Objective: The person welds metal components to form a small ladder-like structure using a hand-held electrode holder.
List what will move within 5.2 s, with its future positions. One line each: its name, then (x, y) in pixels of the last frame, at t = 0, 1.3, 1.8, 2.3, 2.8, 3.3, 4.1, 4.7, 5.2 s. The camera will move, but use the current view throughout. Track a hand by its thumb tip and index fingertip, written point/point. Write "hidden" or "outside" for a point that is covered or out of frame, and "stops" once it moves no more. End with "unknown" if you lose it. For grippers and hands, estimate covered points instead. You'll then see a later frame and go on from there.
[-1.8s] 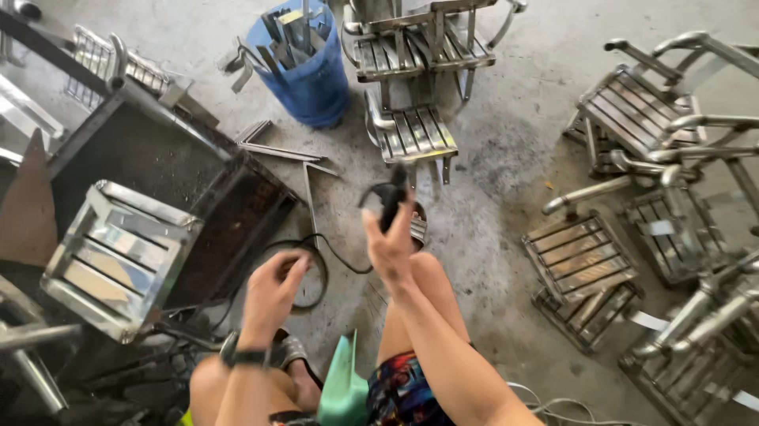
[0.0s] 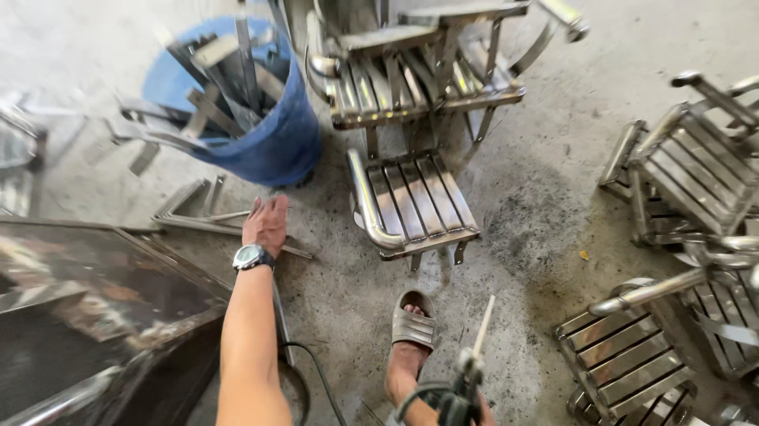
black electrode holder with welding rod: (460, 393) outside outside outside outside outside outside outside outside
L-shaped flat steel bracket: (219, 226) hidden hidden hidden outside outside outside outside outside
right hand: (471, 382)/(449, 394) outside outside outside outside outside outside outside outside

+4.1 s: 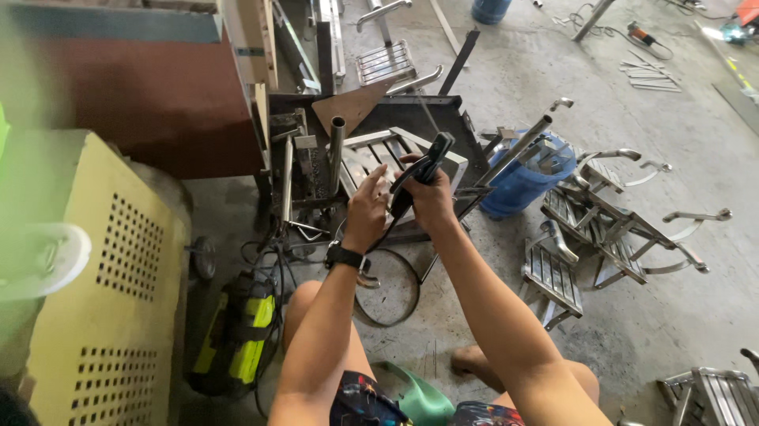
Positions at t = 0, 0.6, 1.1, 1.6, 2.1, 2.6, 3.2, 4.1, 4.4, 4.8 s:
black electrode holder with welding rod: (425, 169) (474, 251) (481, 311) (485, 299) (485, 296) (485, 295) (474, 288) stops
L-shaped flat steel bracket: (382, 189) (375, 183) (377, 183) (390, 186) (398, 185) (402, 186) (407, 186) stops
left hand: (385, 193)/(386, 162) (383, 186)/(378, 169) (392, 203)/(382, 179) (402, 196)/(404, 179) (408, 197)/(409, 180) (412, 196)/(412, 179) stops
right hand: (388, 173)/(399, 158) (443, 244)/(453, 228) (458, 302)/(466, 293) (458, 294)/(465, 296) (460, 295)/(469, 287) (464, 306)/(478, 279) (447, 313)/(474, 270) (444, 310)/(471, 268) stops

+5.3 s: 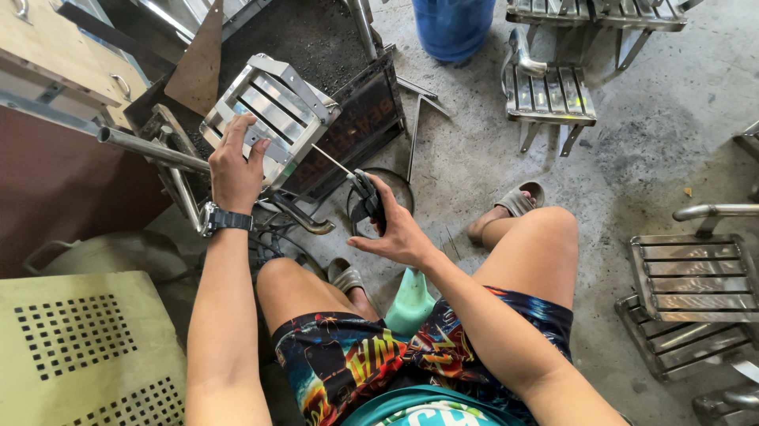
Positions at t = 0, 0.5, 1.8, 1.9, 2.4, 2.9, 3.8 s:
black electrode holder with welding rod: (370, 199) (367, 198) (360, 199) (360, 199) (360, 197) (358, 197) (353, 196)
right hand: (350, 241)/(366, 175) (345, 244)/(363, 173) (340, 246)/(357, 174) stops

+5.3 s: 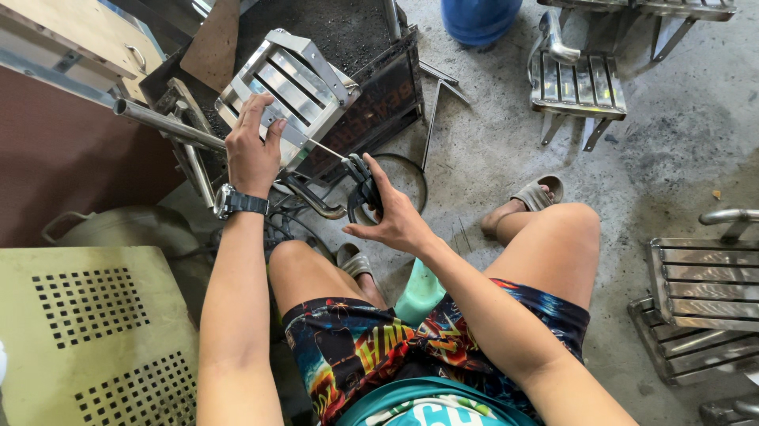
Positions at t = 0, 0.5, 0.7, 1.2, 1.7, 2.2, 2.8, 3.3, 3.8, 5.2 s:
black electrode holder with welding rod: (364, 181) (363, 181) (363, 180) (360, 180) (360, 179) (361, 181) (366, 175) (364, 178) (361, 180) (378, 173)
left hand: (285, 119)/(273, 99) (283, 117)/(273, 97) (285, 119)/(272, 98) (285, 118)/(273, 99) (285, 117)/(272, 97) (283, 117)/(272, 95) (285, 120)/(272, 101) (283, 116)/(272, 100) (281, 116)/(269, 117) (285, 119)/(276, 98)
right hand: (345, 232)/(366, 156) (345, 230)/(365, 154) (345, 230)/(365, 154) (344, 230)/(364, 153) (342, 230)/(365, 152) (336, 230)/(349, 162) (351, 225)/(372, 149) (346, 227)/(368, 152) (346, 231)/(370, 152) (358, 221)/(383, 145)

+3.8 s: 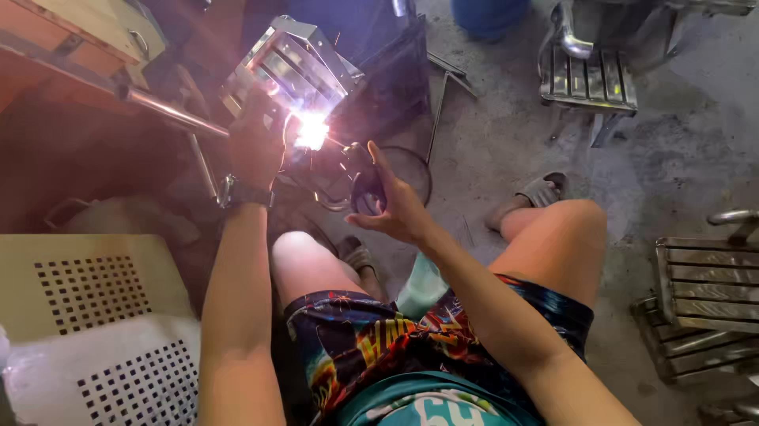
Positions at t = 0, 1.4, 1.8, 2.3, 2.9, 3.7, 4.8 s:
black electrode holder with welding rod: (366, 173) (384, 166) (415, 155) (437, 148) (438, 148) (448, 125) (316, 10)
L-shaped flat steel bracket: (277, 109) (280, 108) (270, 117) (280, 104) (281, 107) (290, 106) (307, 118)
left hand: (286, 106)/(274, 106) (290, 109)/(281, 88) (225, 88)/(240, 89) (265, 88)/(269, 90) (267, 89)/(277, 93) (269, 90)/(276, 85) (276, 92)/(263, 89)
right hand: (350, 224)/(375, 145) (362, 214)/(389, 137) (386, 200)/(419, 124) (402, 189)/(448, 116) (405, 184)/(449, 116) (404, 164)/(462, 90) (322, 41)/(318, 5)

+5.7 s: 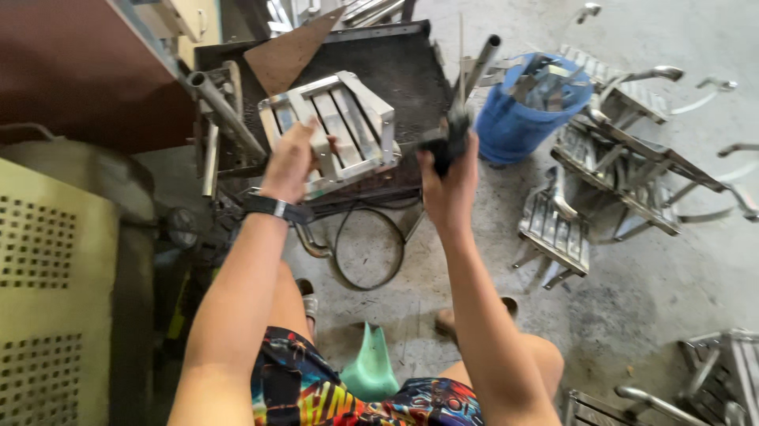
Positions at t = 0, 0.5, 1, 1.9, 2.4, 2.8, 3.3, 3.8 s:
black electrode holder with welding rod: (451, 142) (487, 258) (493, 251) (517, 246) (516, 243) (517, 239) (487, 243) (502, 246)
slatted steel step frame with curved tube: (328, 133) (328, 133) (328, 133) (319, 110) (317, 116) (318, 118) (328, 131) (320, 132)
L-shaped flat steel bracket: (319, 144) (312, 137) (312, 137) (284, 76) (281, 81) (288, 93) (317, 134) (302, 136)
left hand: (315, 120)/(315, 113) (239, 162)/(248, 160) (329, 250)/(323, 224) (314, 248)/(306, 244) (313, 249)/(303, 248) (321, 253)/(315, 246) (332, 260)/(321, 251) (326, 258)/(316, 248)
right hand: (428, 149)/(453, 123) (462, 257)/(481, 258) (469, 252)/(490, 248) (489, 247)/(509, 244) (489, 242)/(510, 238) (489, 241)/(510, 239) (461, 244)/(483, 239) (477, 244)/(499, 237)

